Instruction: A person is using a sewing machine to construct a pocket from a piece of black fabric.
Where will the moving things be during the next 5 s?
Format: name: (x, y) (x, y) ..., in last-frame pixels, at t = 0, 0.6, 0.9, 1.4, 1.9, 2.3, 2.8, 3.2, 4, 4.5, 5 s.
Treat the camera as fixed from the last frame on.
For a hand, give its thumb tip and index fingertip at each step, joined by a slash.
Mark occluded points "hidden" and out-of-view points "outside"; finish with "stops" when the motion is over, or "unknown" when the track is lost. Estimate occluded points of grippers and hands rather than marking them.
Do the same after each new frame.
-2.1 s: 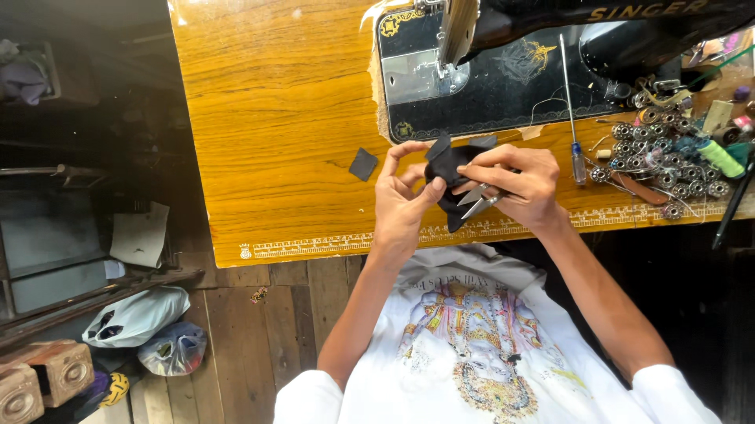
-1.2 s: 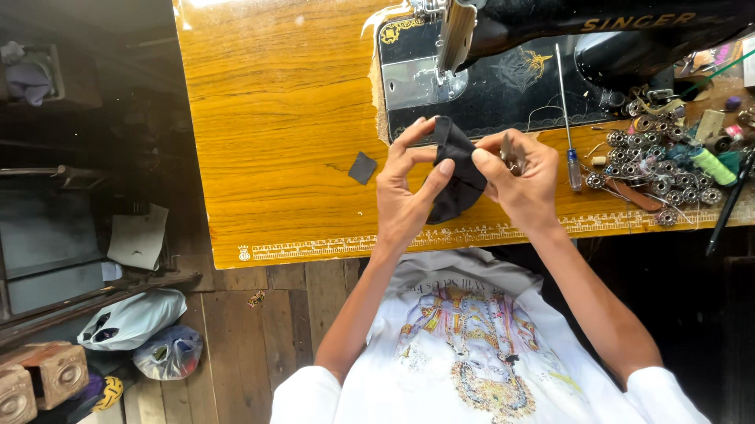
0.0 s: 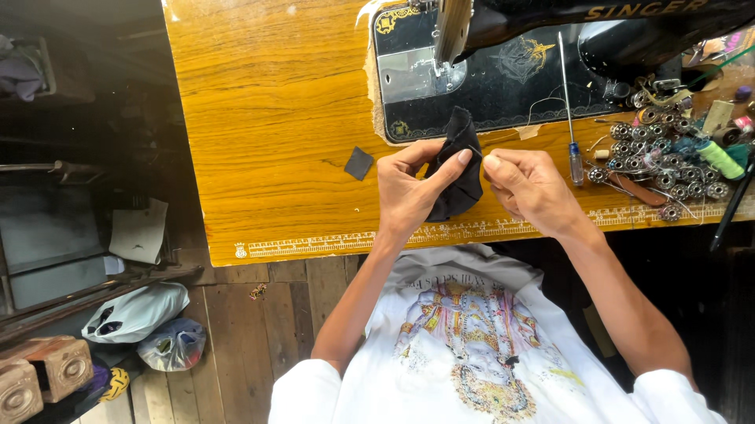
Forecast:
black fabric pocket piece: (455, 170) (457, 177) (460, 175) (464, 191) (474, 199) (467, 195) (453, 195) (434, 193) (442, 194) (464, 211) (442, 177)
oblong dark fabric scrap: hidden hidden hidden hidden (494, 150) (501, 92) stops
left hand: (469, 158)/(461, 146) (469, 158)/(462, 143) (477, 164)/(468, 152) (485, 177)/(479, 160) (490, 175)/(493, 170) (477, 169)/(477, 163) (438, 174)/(435, 130) (430, 186)/(407, 131) (456, 244)/(465, 239) (444, 186)/(451, 152) (431, 169)/(425, 156)
right hand: (490, 155)/(501, 192) (492, 155)/(506, 197) (489, 153)/(510, 195) (489, 162)/(510, 203) (493, 158)/(510, 202) (501, 140)/(523, 155) (463, 168)/(445, 135) (449, 168)/(442, 156) (472, 206)/(462, 203) (464, 179)/(476, 169) (488, 145)/(487, 132)

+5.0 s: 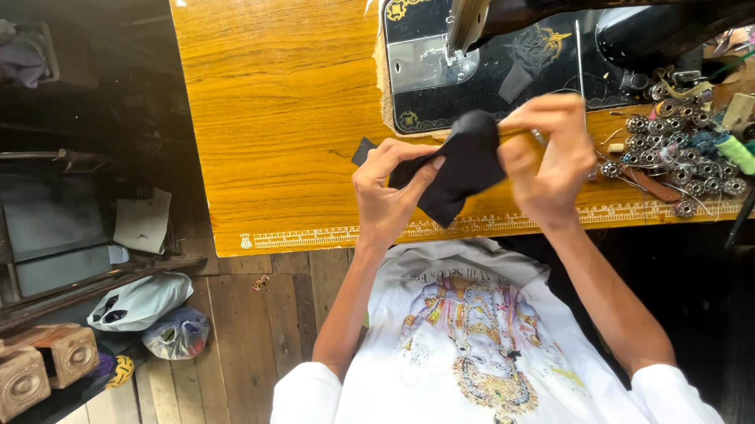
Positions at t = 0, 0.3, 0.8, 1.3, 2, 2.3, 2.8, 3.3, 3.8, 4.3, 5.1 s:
black fabric pocket piece: (458, 168) (449, 172) (450, 180) (452, 190) (389, 109) (393, 110) (393, 110) (393, 110) (392, 113) (392, 106) (389, 52)
left hand: (444, 161)/(438, 147) (441, 166)/(441, 158) (450, 160)/(449, 152) (453, 162)/(455, 156) (435, 106)/(440, 72) (425, 61)/(431, 44) (438, 12)/(443, 8) (433, 58)/(446, 46) (429, 70)/(425, 73) (398, 36)/(402, 44) (447, 94)/(444, 52)
right hand: (506, 136)/(504, 122) (460, 145)/(462, 127) (469, 147)/(466, 140) (464, 152)/(463, 150) (463, 55)/(475, 71) (453, 55)/(457, 67) (463, 59)/(463, 83) (456, 56)/(459, 81) (442, 132)/(443, 112) (444, 128)/(444, 112) (508, 36)/(493, 57)

